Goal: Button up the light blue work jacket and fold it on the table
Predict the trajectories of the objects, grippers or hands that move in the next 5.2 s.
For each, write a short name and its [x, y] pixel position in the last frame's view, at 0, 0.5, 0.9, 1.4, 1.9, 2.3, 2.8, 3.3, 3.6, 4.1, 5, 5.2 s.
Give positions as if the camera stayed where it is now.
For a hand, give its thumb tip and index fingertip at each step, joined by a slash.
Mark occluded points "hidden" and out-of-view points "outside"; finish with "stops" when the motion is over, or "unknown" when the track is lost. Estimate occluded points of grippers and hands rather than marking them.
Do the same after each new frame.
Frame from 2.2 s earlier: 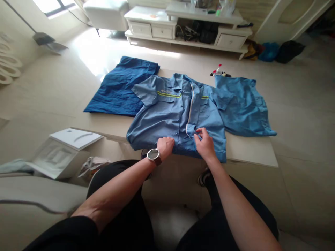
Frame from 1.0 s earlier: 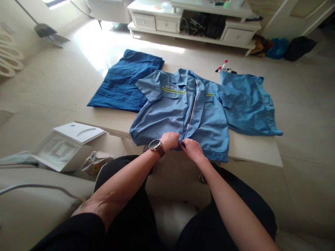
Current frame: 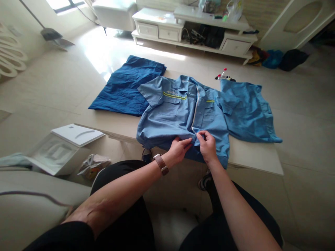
left hand: [192, 139]/[187, 135] [192, 132]/[187, 132] [195, 138]/[192, 136] [194, 138]/[193, 135] [193, 138]/[190, 136] [190, 137]/[189, 136] [194, 137]/[190, 136] [192, 135]/[189, 136] [190, 137]/[189, 138] [195, 139]/[191, 143] [194, 137]/[192, 140] [192, 137]/[190, 139]
right hand: [197, 134]/[198, 135] [196, 137]/[203, 129] [195, 135]/[196, 135] [196, 134]/[196, 134] [197, 136]/[194, 137] [192, 137]/[195, 137] [193, 138]/[194, 141] [194, 138]/[194, 140] [193, 137]/[195, 140] [196, 134]/[198, 138] stops

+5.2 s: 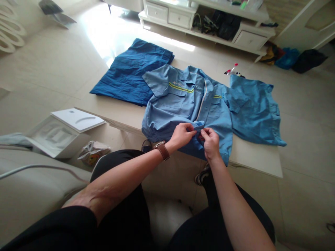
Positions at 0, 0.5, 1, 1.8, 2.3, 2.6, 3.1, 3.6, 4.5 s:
left hand: [196, 132]/[193, 134] [192, 130]/[190, 130] [183, 153]/[181, 156] [191, 143]/[184, 137] [175, 136]/[180, 133] [174, 140]/[176, 143] [186, 136]/[189, 134] [186, 136]/[189, 135] [189, 129]/[192, 129]
right hand: [200, 129]/[202, 133] [198, 136]/[200, 139] [192, 140]/[189, 138] [207, 134]/[205, 130] [212, 131]/[211, 127] [211, 132]/[211, 127] [207, 135]/[201, 131] [202, 136]/[199, 132] [205, 136]/[206, 125]

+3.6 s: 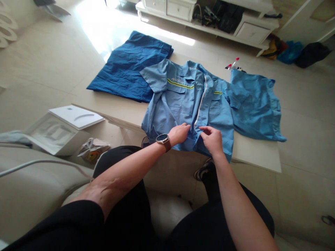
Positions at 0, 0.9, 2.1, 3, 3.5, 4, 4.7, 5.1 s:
light blue work jacket with yellow stripes: [191, 109] [191, 109] [189, 110] [189, 110] [189, 110] [189, 111] [188, 118] [188, 119]
left hand: [186, 132]/[188, 131] [188, 125]/[191, 125] [190, 129]/[195, 129] [194, 126]/[194, 127] [195, 127]/[196, 125] [191, 133]/[193, 131] [188, 139]/[191, 138] [184, 137]/[188, 133]
right hand: [201, 132]/[198, 128] [204, 132]/[205, 121] [197, 129]/[199, 126] [197, 127]/[197, 130] [199, 126]/[200, 128] [196, 129]/[198, 130] [196, 134]/[196, 130] [196, 136]/[193, 131]

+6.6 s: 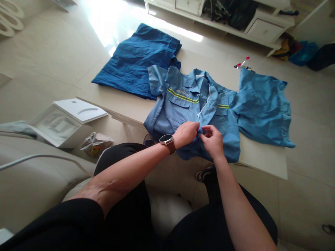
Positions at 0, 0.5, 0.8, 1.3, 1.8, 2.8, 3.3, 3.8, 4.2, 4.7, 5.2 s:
light blue work jacket with yellow stripes: [194, 117] [194, 117] [194, 116] [195, 115] [195, 116] [195, 115] [195, 116] [195, 123] stops
left hand: [194, 131]/[198, 131] [194, 131]/[198, 131] [198, 128]/[198, 132] [197, 129]/[199, 128] [199, 127]/[199, 131] [198, 130]/[198, 125] [197, 135]/[199, 129] [195, 146]/[198, 143] [192, 148]/[196, 146] [191, 135]/[193, 133] [192, 132]/[193, 133]
right hand: [200, 135]/[201, 129] [199, 133]/[201, 129] [199, 134]/[200, 127] [202, 131]/[202, 126] [202, 131]/[203, 127] [202, 130]/[204, 126] [202, 129]/[204, 128] [201, 130]/[205, 126] [203, 133]/[205, 126] [206, 132]/[207, 127] [208, 135]/[207, 131]

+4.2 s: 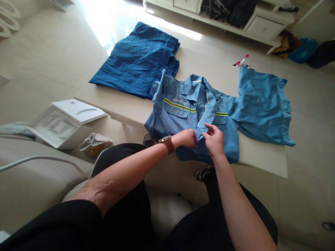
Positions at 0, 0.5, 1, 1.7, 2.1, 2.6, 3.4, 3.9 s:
left hand: [191, 147]/[195, 146] [190, 135]/[192, 132] [191, 132]/[192, 133] [192, 129]/[194, 130] [195, 128]/[197, 129] [193, 126]/[195, 127] [201, 129]/[199, 132] [199, 130]/[202, 129]

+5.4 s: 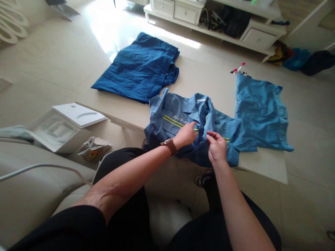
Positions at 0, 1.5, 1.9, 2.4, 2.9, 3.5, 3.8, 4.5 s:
left hand: [194, 132]/[197, 126] [197, 132]/[201, 133] [196, 132]/[202, 134] [199, 139]/[203, 136] [199, 134]/[202, 133] [199, 133]/[200, 131] [200, 136]/[201, 130] [193, 134]/[193, 129]
right hand: [206, 134]/[207, 133] [205, 138]/[203, 132] [202, 137]/[203, 132] [202, 135]/[204, 132] [203, 134]/[205, 133] [203, 133]/[204, 134] [204, 131]/[205, 135] [199, 138]/[200, 138]

